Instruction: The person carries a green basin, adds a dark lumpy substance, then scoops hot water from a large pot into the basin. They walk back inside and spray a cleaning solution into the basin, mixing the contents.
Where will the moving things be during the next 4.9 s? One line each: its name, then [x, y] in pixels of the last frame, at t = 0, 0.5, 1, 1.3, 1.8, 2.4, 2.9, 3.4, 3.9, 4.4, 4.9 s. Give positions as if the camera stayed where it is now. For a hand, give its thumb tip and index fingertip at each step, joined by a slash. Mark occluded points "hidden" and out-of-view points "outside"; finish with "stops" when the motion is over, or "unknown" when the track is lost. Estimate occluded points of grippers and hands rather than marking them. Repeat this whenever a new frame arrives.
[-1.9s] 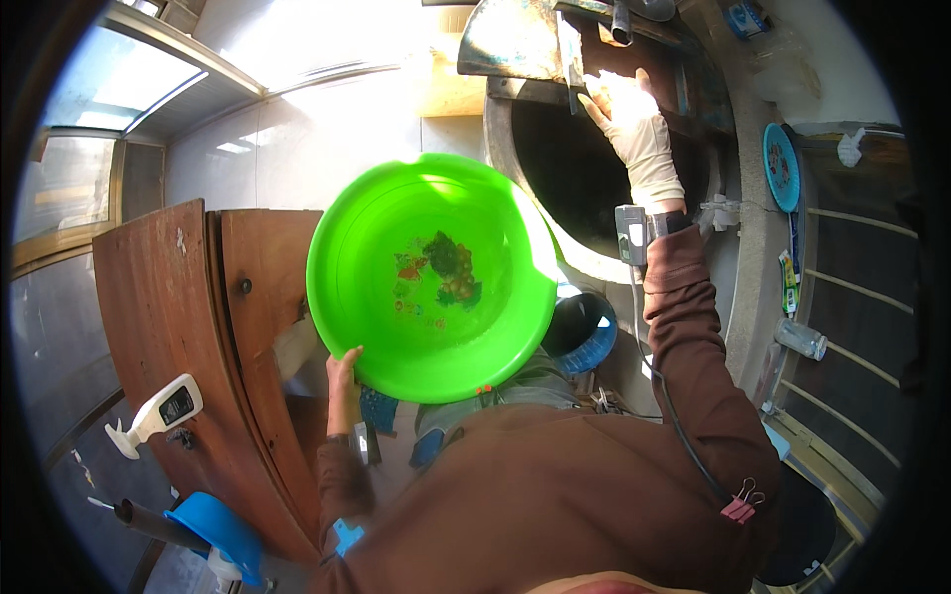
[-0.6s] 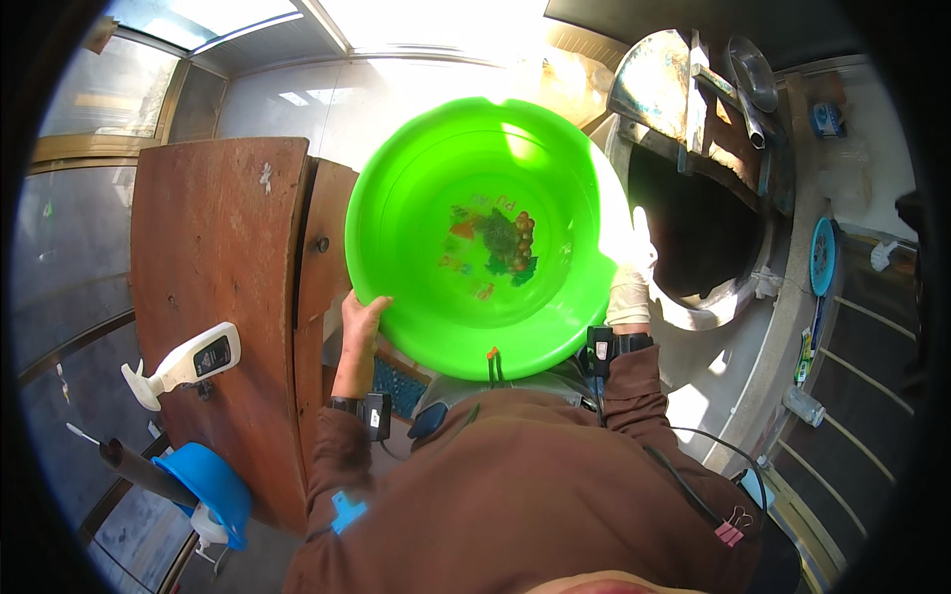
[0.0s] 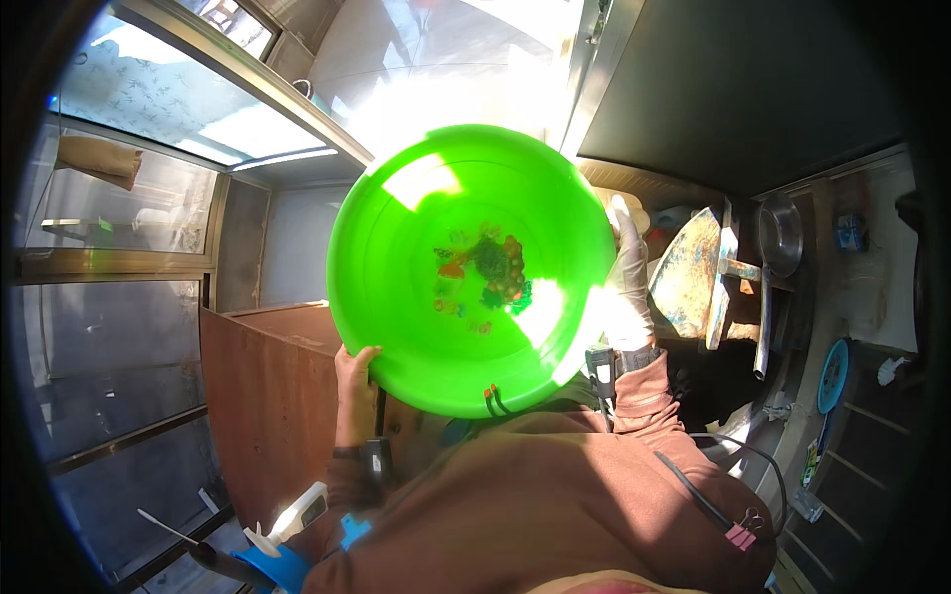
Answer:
green plastic basin: [471, 270] [419, 73] outside outside outside [616, 19] [616, 31] stops
left hand: [378, 348]/[374, 337] [346, 157]/[347, 151] [354, 39]/[353, 41] outside outside [567, 2]/[567, 5] [575, 13]/[574, 16] outside outside outside [440, 5]/[439, 8]
right hand: [602, 217]/[598, 206] [548, 46]/[527, 55] [514, 1]/[520, 5] outside [594, 3]/outside [627, 63]/[637, 63] [617, 73]/[627, 75] [602, 64]/[593, 74] [616, 69]/[607, 77] [614, 1]/[610, 11] outside

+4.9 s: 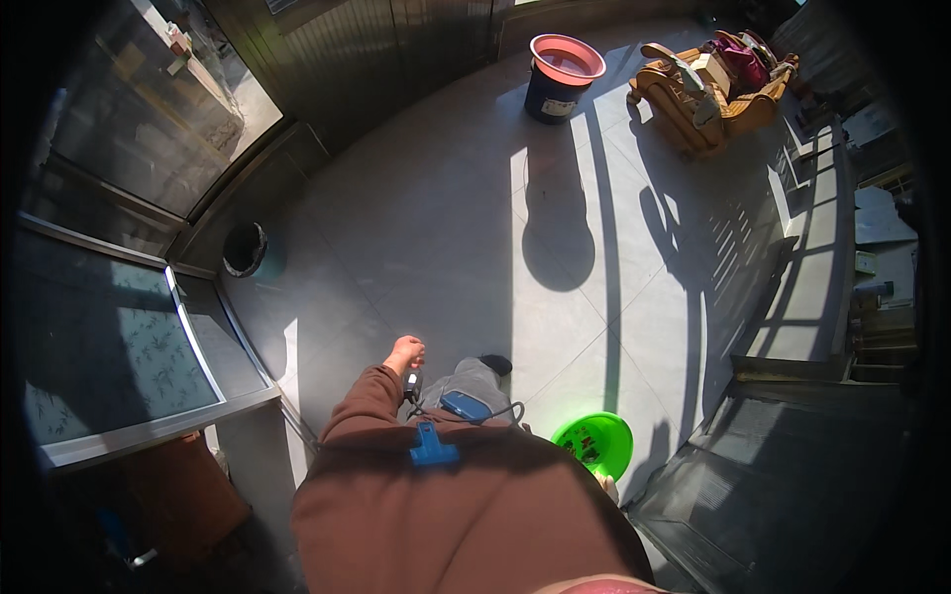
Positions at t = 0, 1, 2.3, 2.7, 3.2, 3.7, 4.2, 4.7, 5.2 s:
green plastic basin: [593, 447] [593, 447] [593, 447] [586, 455] [623, 466] [719, 461] [754, 447] [764, 467] [764, 503]
white spray bottle with black trigger: [497, 588] [497, 588] [550, 530] [541, 486] [570, 496] [676, 516] [722, 505] [728, 522] [722, 550]
left hand: [422, 347]/[422, 343] [427, 298]/[427, 294] [591, 425]/[589, 417] [608, 405]/[606, 396] [645, 414]/[639, 410] [721, 389]/[714, 399] [754, 395]/[748, 404] [771, 420]/[767, 429] [784, 453]/[776, 461]
right hand: [605, 481]/[598, 478] [485, 557]/[478, 556] [553, 516]/[547, 517] [541, 478]/[535, 477] [568, 493]/[565, 495] [677, 508]/[675, 508] [732, 487]/[729, 486] [736, 509]/[733, 507] [729, 541]/[728, 539]

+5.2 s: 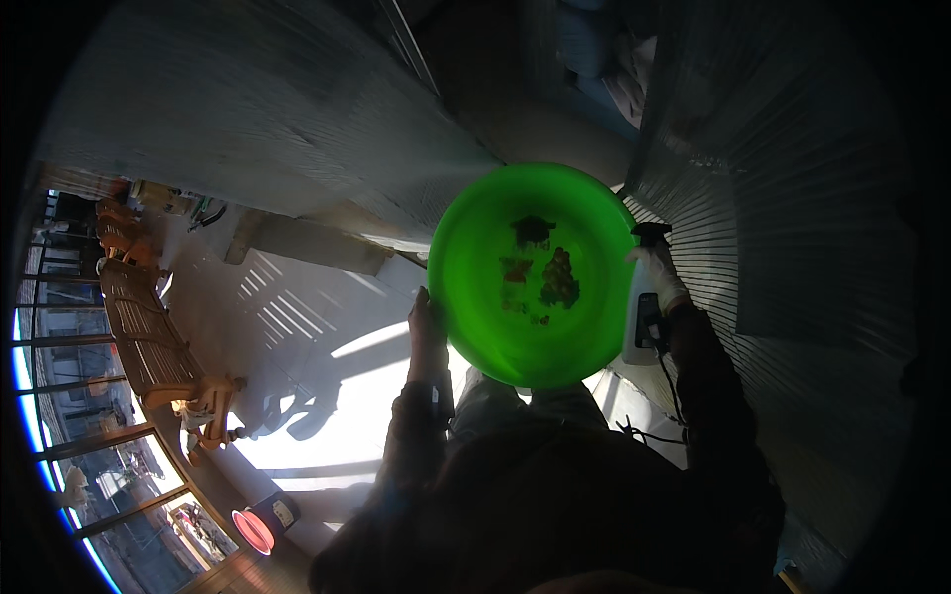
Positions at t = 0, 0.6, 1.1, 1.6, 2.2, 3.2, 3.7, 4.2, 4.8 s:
green plastic basin: [533, 275] [573, 206] [501, 134] [477, 84] [482, 45] [436, 33] [410, 2] outside outside
white spray bottle with black trigger: [645, 300] [644, 303] [585, 225] [554, 100] [558, 79] [499, 40] [470, 4] outside outside
left hand: [420, 288]/[442, 289] [476, 156]/[490, 173] [407, 107]/[429, 122] [381, 125]/[396, 128] [408, 61]/[420, 67] [366, 65]/[374, 74] [353, 35]/[362, 38] [373, 0]/[382, 3] outside
right hand: [632, 257]/[627, 257] [645, 255]/[653, 243] [575, 188]/[586, 181] [539, 96]/[546, 95] [544, 69]/[548, 66] [487, 35]/[490, 37] [461, 1]/[464, 2] outside outside

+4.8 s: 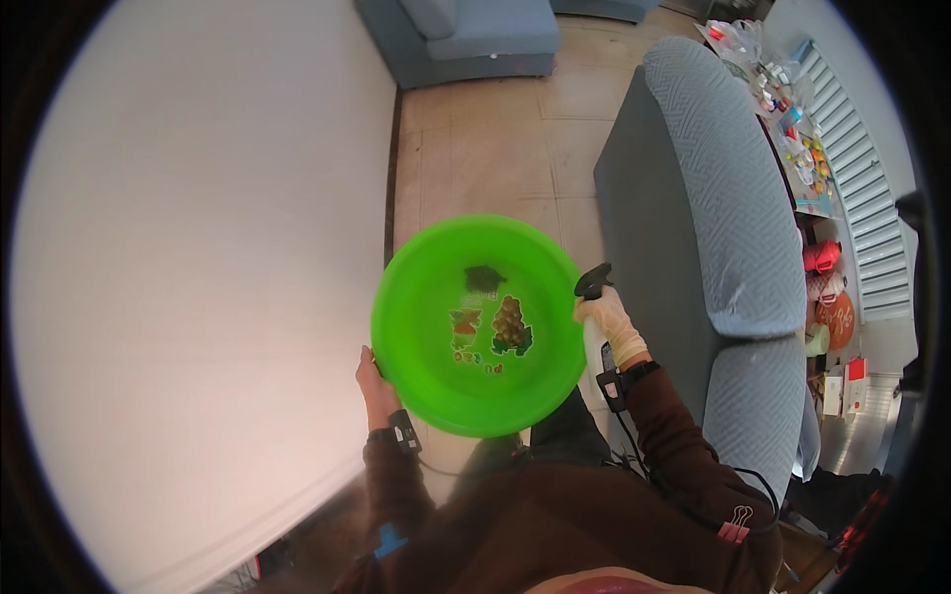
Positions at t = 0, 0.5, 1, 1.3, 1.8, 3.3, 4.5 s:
green plastic basin: [480, 325] [503, 103] [536, 33] [564, 23] [616, 41] [625, 77] [625, 77]
white spray bottle with black trigger: [594, 324] [580, 119] [594, 68] [610, 59] [631, 75] [622, 30] [546, 33]
left hand: [366, 348]/[386, 344] [404, 114]/[420, 118] [458, 19]/[466, 26] [492, 2]/[498, 9] [577, 14]/[581, 20] [601, 32]/[609, 39] [544, 27]/[552, 50]
right hand: [577, 309]/[579, 298] [567, 108]/[572, 109] [587, 55]/[594, 60] [606, 49]/[612, 55] [639, 72]/[643, 76] [633, 17]/[636, 25] [555, 25]/[555, 42]

